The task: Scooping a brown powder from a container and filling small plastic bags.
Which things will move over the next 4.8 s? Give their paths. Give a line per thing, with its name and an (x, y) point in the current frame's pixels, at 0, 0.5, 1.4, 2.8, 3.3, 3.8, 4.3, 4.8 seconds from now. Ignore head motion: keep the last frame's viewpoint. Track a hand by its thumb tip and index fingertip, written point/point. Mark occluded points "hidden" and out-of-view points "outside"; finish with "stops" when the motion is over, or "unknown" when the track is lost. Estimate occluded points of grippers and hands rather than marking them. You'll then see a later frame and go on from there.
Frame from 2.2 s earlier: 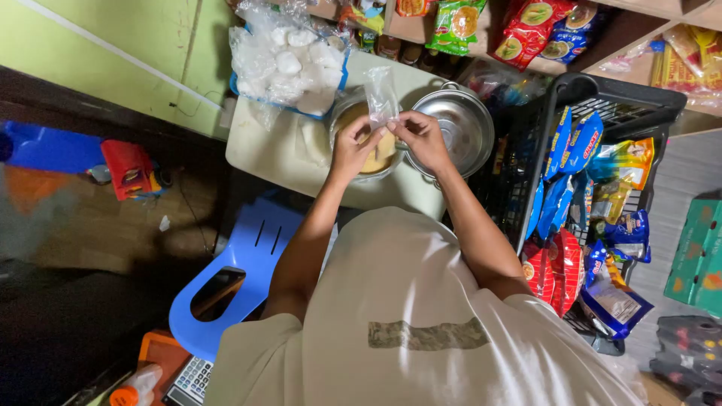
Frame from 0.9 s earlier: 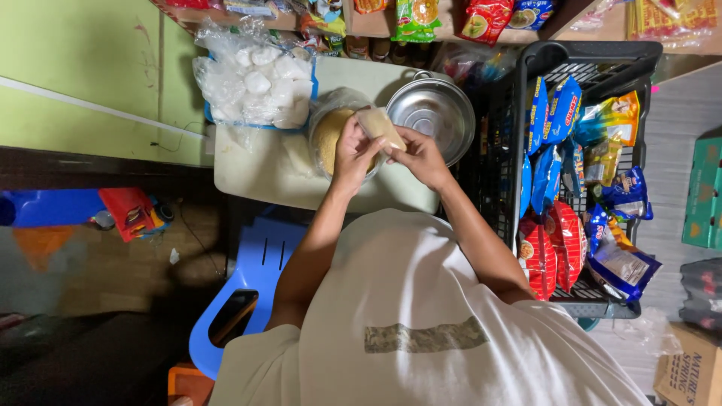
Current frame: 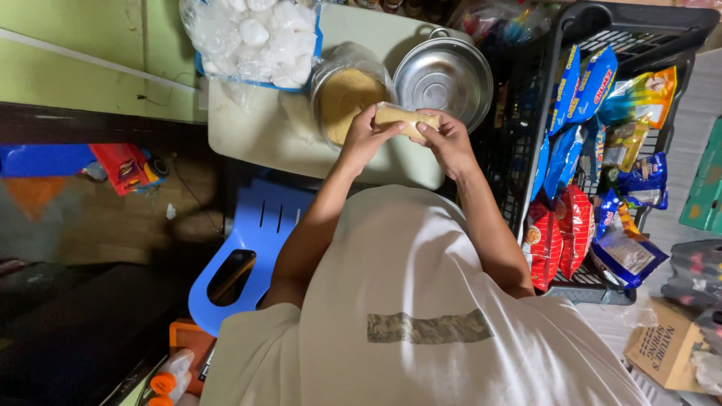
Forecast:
small clear plastic bag of brown powder: (404, 120) (411, 111) (440, 48) (424, 52) stops
small clear plastic bag: hidden hidden hidden hidden (280, 106) (271, 101) (343, 108) (362, 105)
metal spoon: hidden hidden (384, 106) (384, 106) (367, 109) (371, 110) hidden hidden
left hand: (402, 126)/(397, 113) (416, 113)/(406, 93) (373, 89)/(367, 81) (299, 119)/(288, 107) (293, 121)/(273, 111) (275, 98)/(273, 101) (336, 110)/(336, 104) (328, 117)/(326, 112)
right hand: (421, 124)/(417, 114) (420, 129)/(417, 115) (438, 58)/(440, 56) (378, 152)/(372, 150) (356, 116)/(357, 101) (360, 117)/(370, 117) (368, 93)/(347, 106) (403, 87)/(396, 82)

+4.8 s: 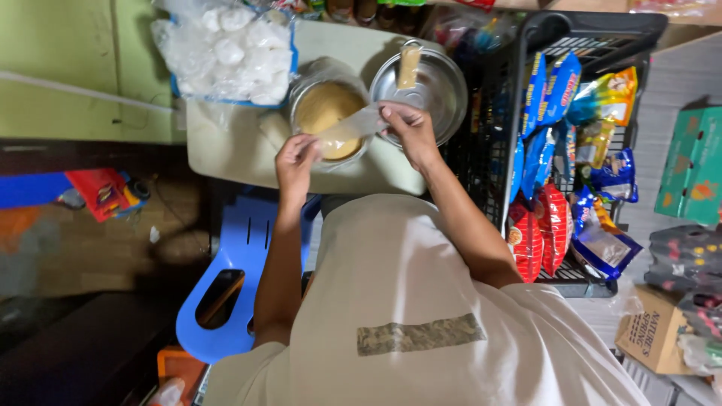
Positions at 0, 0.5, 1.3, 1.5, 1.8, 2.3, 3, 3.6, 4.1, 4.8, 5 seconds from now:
small clear plastic bag: (347, 130) (347, 130) (319, 138) (319, 144) (315, 154) (306, 156) (302, 159) (303, 152) (305, 148) (314, 143) (315, 142)
metal spoon: hidden hidden hidden hidden hidden (359, 128) (357, 117) (362, 106) (365, 117) (360, 115) (341, 126)
left hand: (315, 143)/(313, 138) (303, 137)/(294, 129) (317, 150)/(314, 149) (320, 153)/(311, 150) (331, 159)/(319, 145) (323, 158)/(313, 153) (314, 157)/(304, 146) (313, 150)/(310, 150) (316, 149)/(300, 136) (320, 141)/(311, 131) (324, 144)/(313, 128)
right hand: (386, 111)/(379, 105) (398, 109)/(396, 118) (331, 141)/(332, 130) (333, 147)/(334, 138) (326, 157)/(330, 151) (349, 130)/(350, 121) (348, 120)/(351, 116) (369, 102)/(363, 102) (362, 115)/(357, 117) (369, 101)/(362, 106) (341, 127)/(334, 125)

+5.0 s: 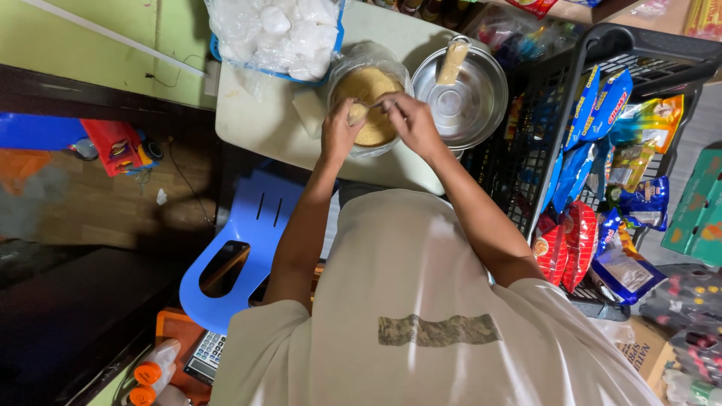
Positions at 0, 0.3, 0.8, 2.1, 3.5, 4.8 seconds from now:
metal spoon: (376, 105) (395, 88) (399, 109) (379, 96) (390, 91) (404, 91)
right hand: (392, 101)/(384, 99) (421, 85)/(412, 84) (410, 101)/(404, 103) (398, 95)/(391, 93) (412, 77)/(404, 80) (432, 74)/(423, 79)

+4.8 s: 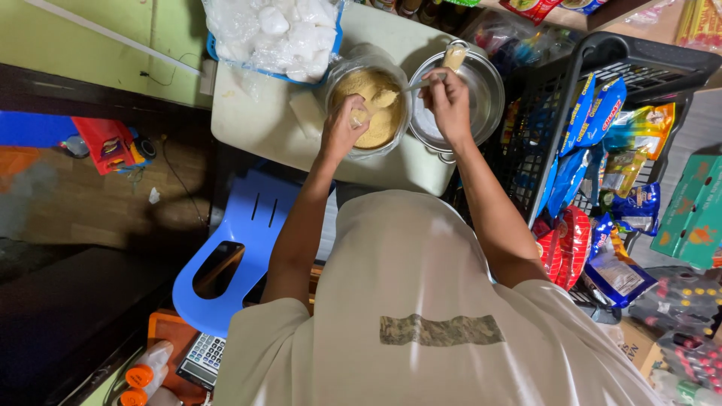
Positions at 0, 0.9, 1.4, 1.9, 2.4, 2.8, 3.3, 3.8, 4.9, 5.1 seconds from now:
metal spoon: (405, 90) (401, 110) (406, 87) (374, 111) (401, 110) (409, 98) (376, 111) (405, 113) (385, 100) (405, 88)
right hand: (434, 74)/(424, 79) (412, 101)/(408, 102) (435, 73)/(426, 77) (390, 110)/(385, 107) (413, 101)/(408, 103) (437, 85)/(428, 89) (393, 106)/(387, 104) (415, 105)/(412, 105) (402, 99)/(395, 95) (426, 80)/(421, 82)

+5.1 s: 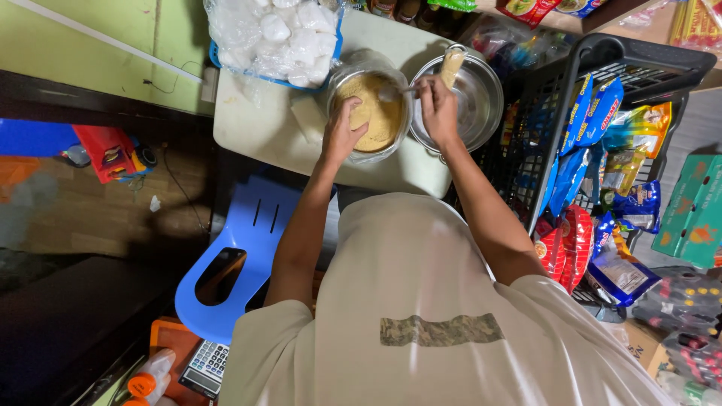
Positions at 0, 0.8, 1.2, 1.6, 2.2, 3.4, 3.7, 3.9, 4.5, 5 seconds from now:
small clear plastic bag: (359, 117) (358, 117) (359, 116) (358, 113) (359, 111) (387, 99) (386, 96) (387, 96) (387, 96) (393, 100)
metal spoon: (403, 91) (392, 93) (376, 105) (369, 112) (406, 90) (431, 113) stops
left hand: (369, 123)/(359, 100) (367, 122)/(356, 99) (370, 121)/(355, 95) (370, 118)/(351, 89) (372, 113)/(356, 88) (408, 99)/(393, 76) (409, 97)/(394, 73) (409, 97)/(394, 73) (410, 97)/(395, 72) (397, 88)/(402, 73)
right hand: (423, 83)/(418, 85) (417, 78)/(409, 82) (386, 98)/(383, 97) (380, 110)/(375, 102) (424, 86)/(419, 87) (369, 118)/(374, 85) (372, 118)/(371, 92) (372, 117)/(370, 95) (371, 114)/(372, 91) (371, 116)/(370, 101)

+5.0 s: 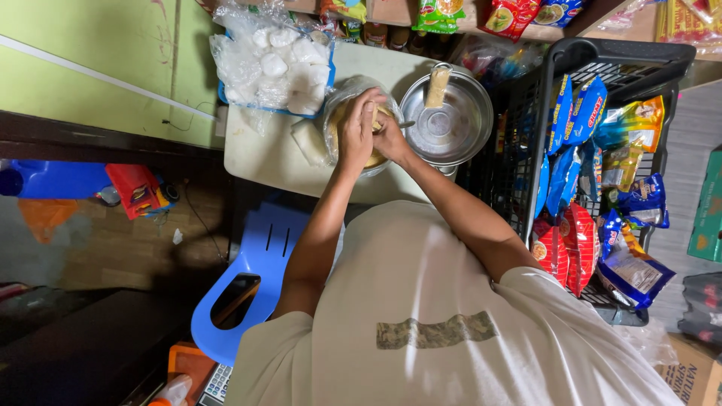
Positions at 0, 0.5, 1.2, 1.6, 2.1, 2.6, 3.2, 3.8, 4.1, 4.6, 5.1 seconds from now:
small clear plastic bag: (375, 116) (380, 114) (388, 111) (381, 107) (380, 110) (388, 112) (387, 110) (387, 113) (386, 115) (383, 117) (378, 137)
left hand: (372, 104)/(376, 90) (369, 97)/(377, 84) (365, 119)/(350, 97) (380, 118)/(378, 117) (390, 122)/(385, 110) (388, 105)/(389, 99) (377, 105)/(381, 103) (377, 109)/(378, 105) (380, 112)/(379, 111) (378, 115)/(375, 110) (374, 129)/(373, 122)
right hand: (359, 135)/(357, 121) (357, 137)/(355, 112) (379, 140)/(372, 121) (385, 133)/(387, 95) (395, 113)/(395, 109) (401, 109)/(401, 94) (398, 101)/(398, 98) (396, 110)/(394, 94) (397, 109)/(394, 105) (397, 109)/(400, 99) (393, 137)/(392, 121)

